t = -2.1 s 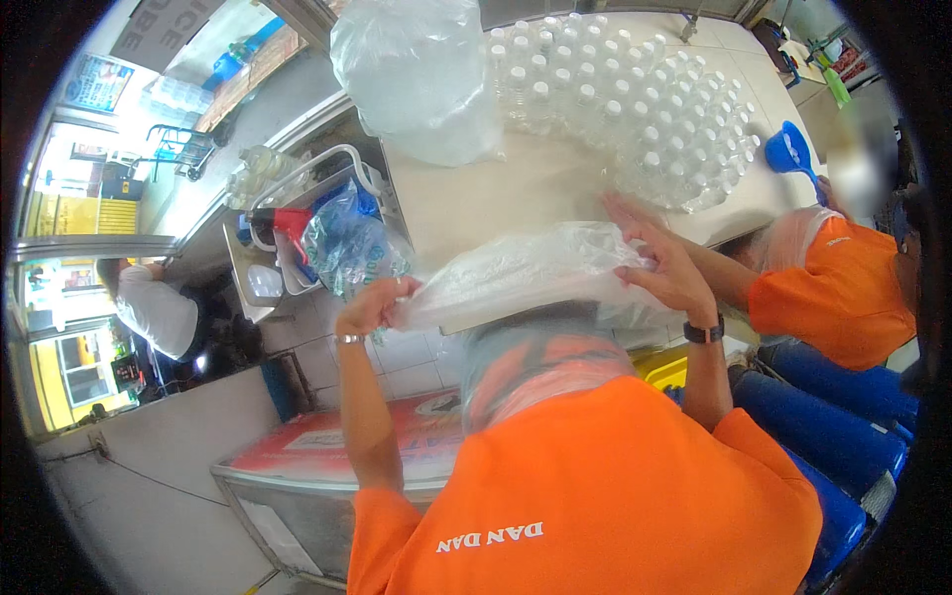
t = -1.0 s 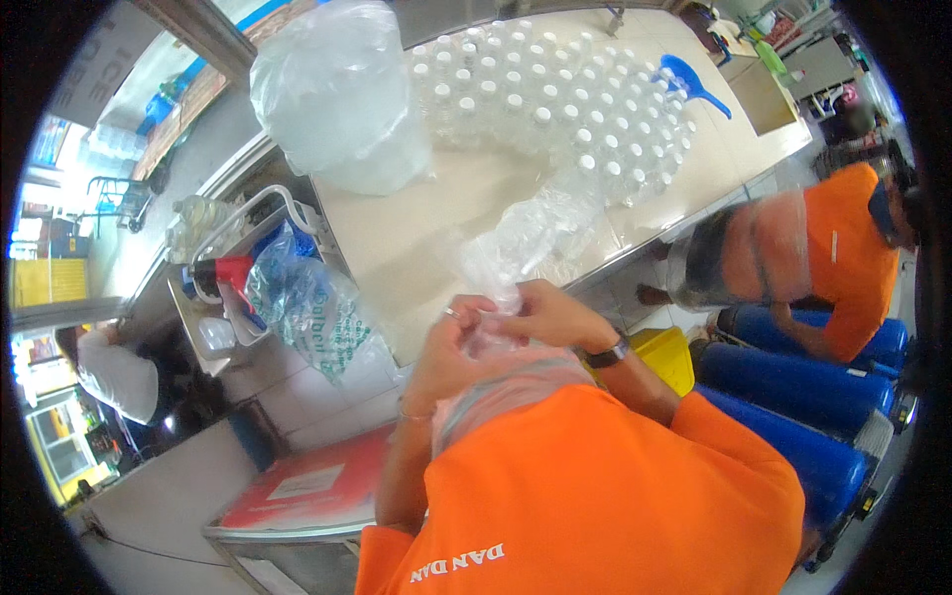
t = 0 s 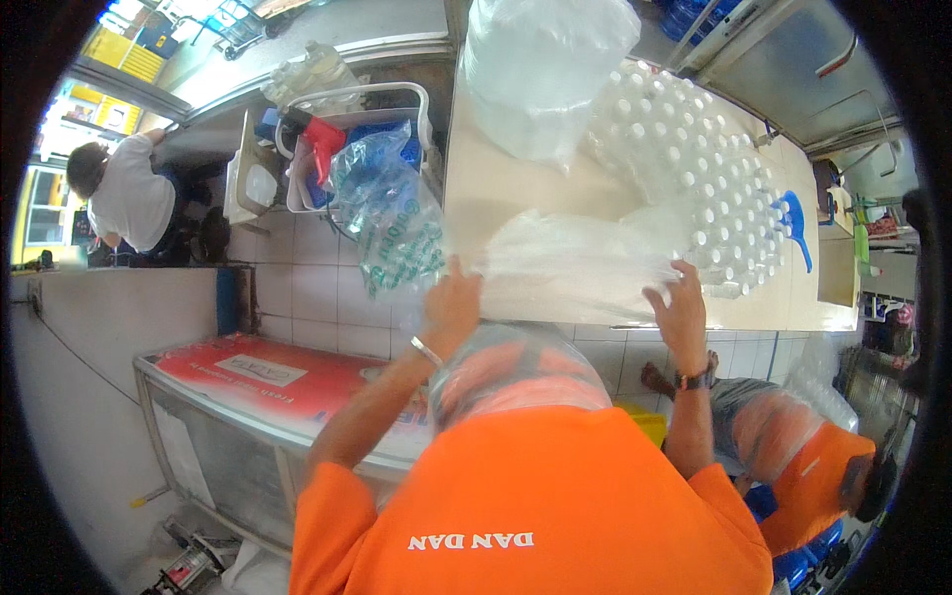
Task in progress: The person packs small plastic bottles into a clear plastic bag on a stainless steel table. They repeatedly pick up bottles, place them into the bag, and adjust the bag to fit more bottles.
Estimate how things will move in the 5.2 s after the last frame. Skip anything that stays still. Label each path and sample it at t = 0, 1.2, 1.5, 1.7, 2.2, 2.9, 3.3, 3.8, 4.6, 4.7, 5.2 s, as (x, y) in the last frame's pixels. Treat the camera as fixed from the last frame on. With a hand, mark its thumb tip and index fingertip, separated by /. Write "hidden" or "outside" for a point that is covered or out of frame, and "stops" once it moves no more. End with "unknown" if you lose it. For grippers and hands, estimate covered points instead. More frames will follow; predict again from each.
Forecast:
clear plastic bag: (565, 260) (582, 277) (579, 323) (574, 313) (573, 344) (585, 287) (573, 298) (563, 294) (554, 261) (554, 249) (559, 238)
empty green-printed plastic wrapper: (387, 211) (387, 211) (387, 211) (387, 211) (387, 211) (387, 211) (387, 211) (387, 211) (387, 211) (387, 211) (378, 192)
left hand: (478, 288)/(483, 266) (503, 321)/(499, 316) (472, 363)/(478, 346) (475, 322)/(469, 309) (462, 360)/(488, 348) (525, 311)/(534, 310) (466, 315)/(466, 289) (475, 281)/(486, 269) (493, 288)/(488, 241) (500, 289)/(493, 243) (510, 287)/(504, 254)
right hand: (653, 292)/(657, 266) (648, 342)/(660, 331) (666, 379)/(666, 370) (651, 341)/(664, 331) (688, 351)/(673, 335) (629, 317)/(615, 311) (644, 327)/(654, 313) (634, 278)/(618, 265) (604, 276)/(609, 259) (594, 256)/(600, 238) (399, 224)/(406, 174)

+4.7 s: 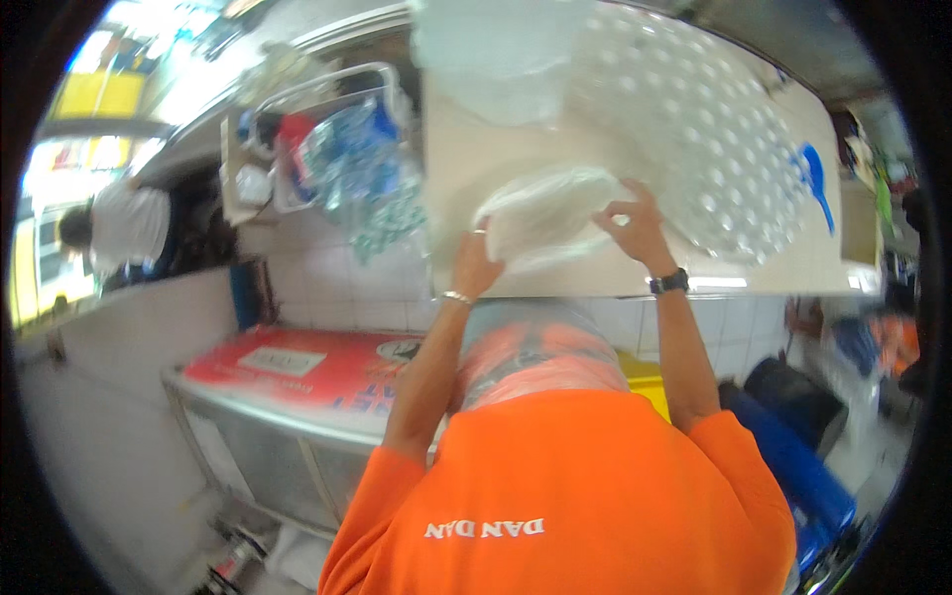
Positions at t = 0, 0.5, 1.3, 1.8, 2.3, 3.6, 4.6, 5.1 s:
empty green-printed plastic wrapper: (364, 178) (347, 182) (698, 422) (723, 378) (742, 319) hidden hidden hidden
left hand: (498, 260)/(485, 213) (507, 258)/(496, 224) (656, 375)/(670, 367) (722, 311)/(719, 300) (733, 290)/(744, 277) (744, 332)/(750, 321) (404, 442)/(389, 446) (436, 432)/(425, 452)
right hand: (593, 220)/(599, 200) (383, 207)/(384, 155) (647, 419)/(662, 380) (707, 372)/(703, 369) (719, 308)/(726, 317) (660, 380)/(657, 377) (714, 280)/(714, 281) (677, 292)/(677, 292)

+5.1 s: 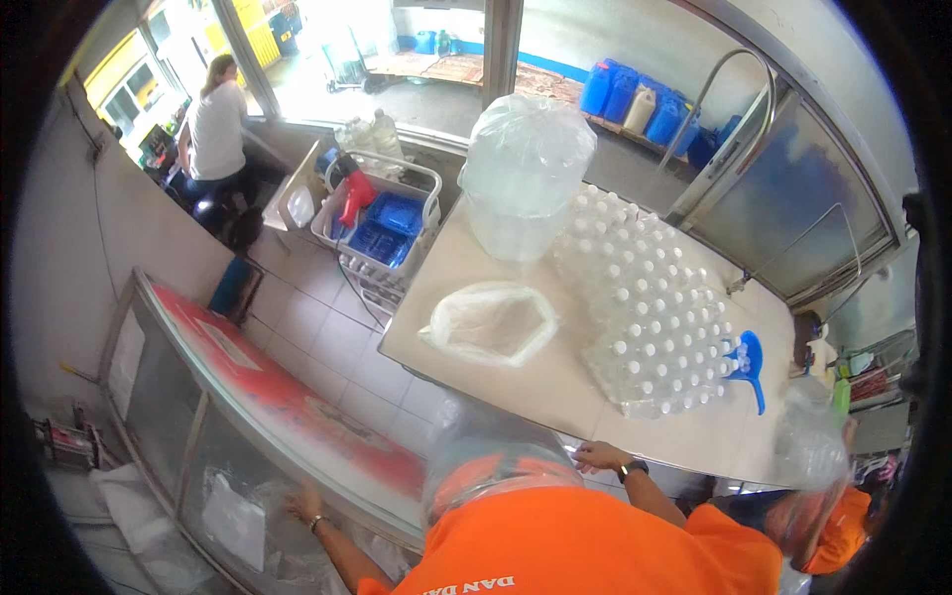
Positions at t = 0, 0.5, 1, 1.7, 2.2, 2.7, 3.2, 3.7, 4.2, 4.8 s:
green-printed pack of plastic bags: (126, 364) (126, 364) (126, 364) (128, 362) (144, 361) (207, 365) (235, 384) (231, 354) (239, 256) (236, 234)
white plastic tie strip: hidden hidden hidden hidden hidden (200, 348) (194, 357) (168, 303) (146, 160) hidden
left hand: (307, 479)/(289, 491) (316, 379)/(277, 376) (180, 370)/(166, 377) (145, 361)/(148, 365) (149, 392)/(149, 388) (155, 411)/(152, 403) (176, 405)/(165, 390) (161, 371)/(159, 351) (205, 296)/(210, 284) (281, 261)/(269, 240)

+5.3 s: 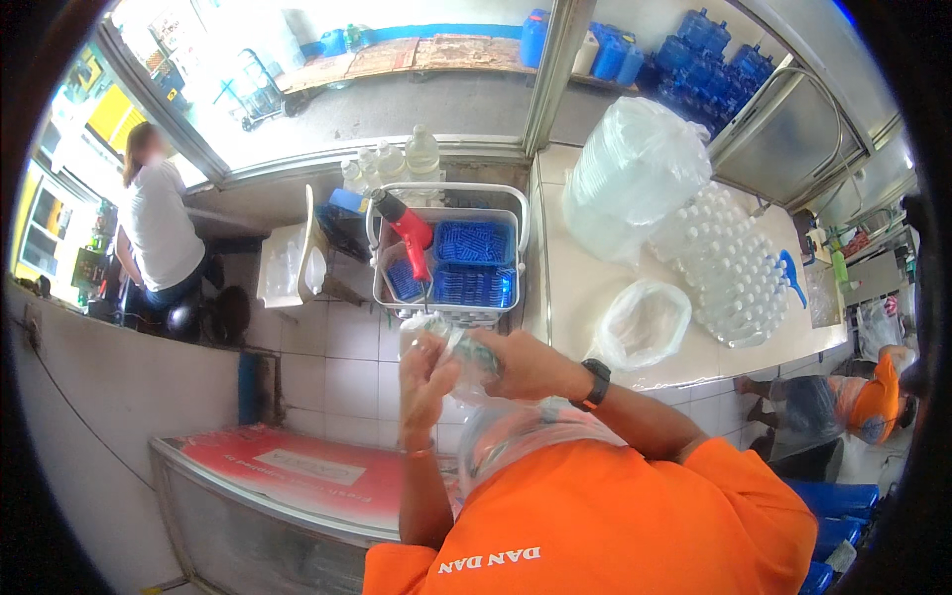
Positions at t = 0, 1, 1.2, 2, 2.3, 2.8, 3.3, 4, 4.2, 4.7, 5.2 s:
green-printed pack of plastic bags: (469, 372) (505, 300) (548, 290) (804, 305) (759, 273) (727, 234) (651, 239) (525, 254) (524, 244) (532, 240) (538, 248)
white plastic tie strip: hidden (373, 291) (416, 266) (264, 532) (187, 563) (297, 558) (293, 546) stops
left hand: (452, 358)/(445, 353) (385, 371)/(410, 349) (394, 345)/(416, 319) (242, 540)/(234, 535) (245, 561)/(239, 563) (324, 565)/(318, 569) (450, 345)/(478, 340) (464, 234)/(446, 213) (521, 273)/(513, 270) (556, 266)/(543, 276) (544, 272)/(541, 262)
right hand: (480, 381)/(470, 338) (566, 331)/(556, 319) (655, 283)/(639, 271) (691, 283)/(679, 266) (727, 249)/(719, 230) (779, 202)/(783, 188) (670, 260)/(668, 252) (574, 291)/(582, 291) (563, 290)/(579, 278) (577, 289)/(585, 292) (569, 293)/(570, 290)

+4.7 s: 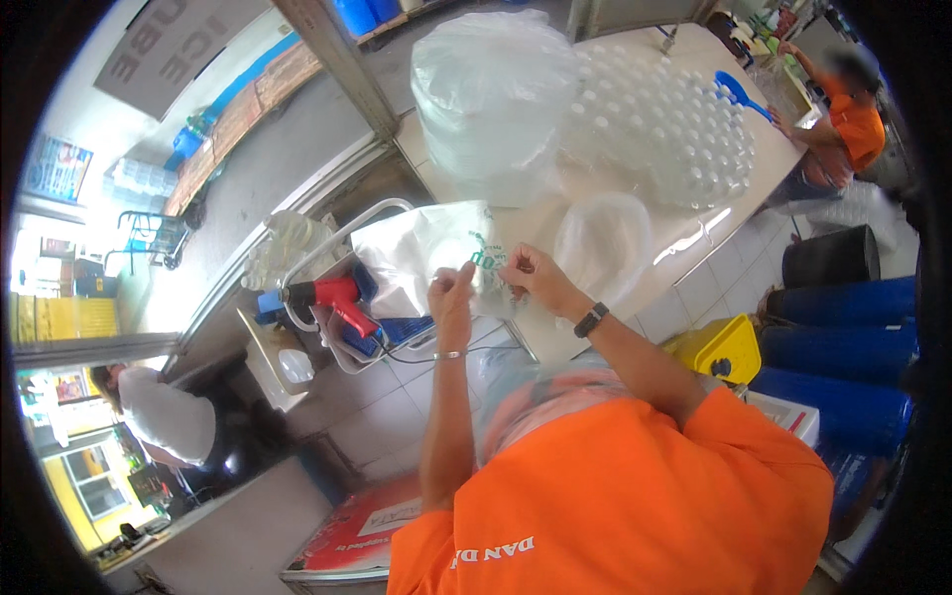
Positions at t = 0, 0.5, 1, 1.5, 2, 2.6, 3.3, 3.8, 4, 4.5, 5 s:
green-printed pack of plastic bags: (427, 256) (437, 261) (435, 265) (431, 267) (435, 268) (383, 258) (407, 249) (412, 246) (408, 247) (406, 252) (414, 255)
left hand: (467, 264)/(460, 282) (458, 280)/(448, 273) (452, 285)/(444, 275) (432, 297)/(453, 299) (421, 280)/(433, 282) (387, 290)/(413, 262) (518, 295)/(512, 300) (495, 273)/(483, 270) (490, 280)/(469, 273) (492, 273)/(481, 268) (470, 285)/(475, 285)
right hand: (501, 274)/(512, 270) (495, 284)/(495, 279) (476, 275)/(499, 262) (478, 246)/(495, 227) (478, 251)/(484, 243) (464, 313)/(448, 313) (497, 286)/(481, 269) (486, 260)/(484, 254) (481, 265)/(481, 259) (471, 276)/(482, 265) (489, 289)/(492, 287)

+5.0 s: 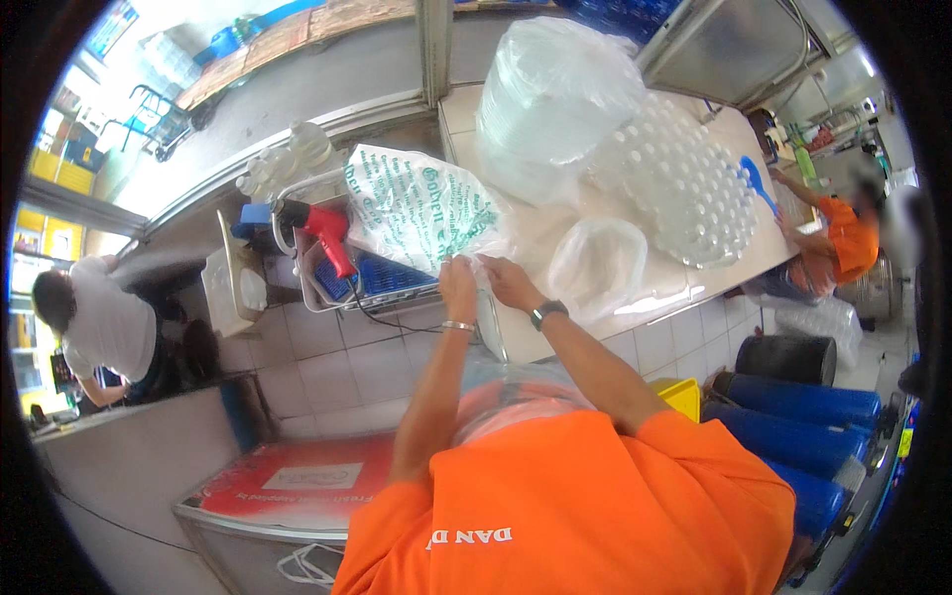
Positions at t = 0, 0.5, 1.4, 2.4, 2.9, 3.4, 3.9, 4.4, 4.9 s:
green-printed pack of plastic bags: (424, 211) (435, 222) (502, 228) stops
clear plastic bag: (473, 268) (623, 400) (555, 344) (594, 349) (595, 334) (576, 360) (468, 373) (504, 417) (549, 384)
left hand: (465, 259)/(469, 261) (534, 454)/(554, 425) (414, 397)/(421, 384) (611, 333)/(608, 330) (537, 354)/(542, 356) (573, 369)/(566, 351) (411, 465)/(364, 494) (443, 520)/(437, 537) (542, 472)/(524, 463)
right hand: (481, 270)/(483, 269) (478, 264)/(481, 266) (666, 280)/(642, 305) (638, 335)/(639, 318) (635, 313)/(643, 290) (608, 317)/(601, 317) (561, 281)/(536, 261) (553, 333)/(537, 340) (621, 327)/(598, 316)

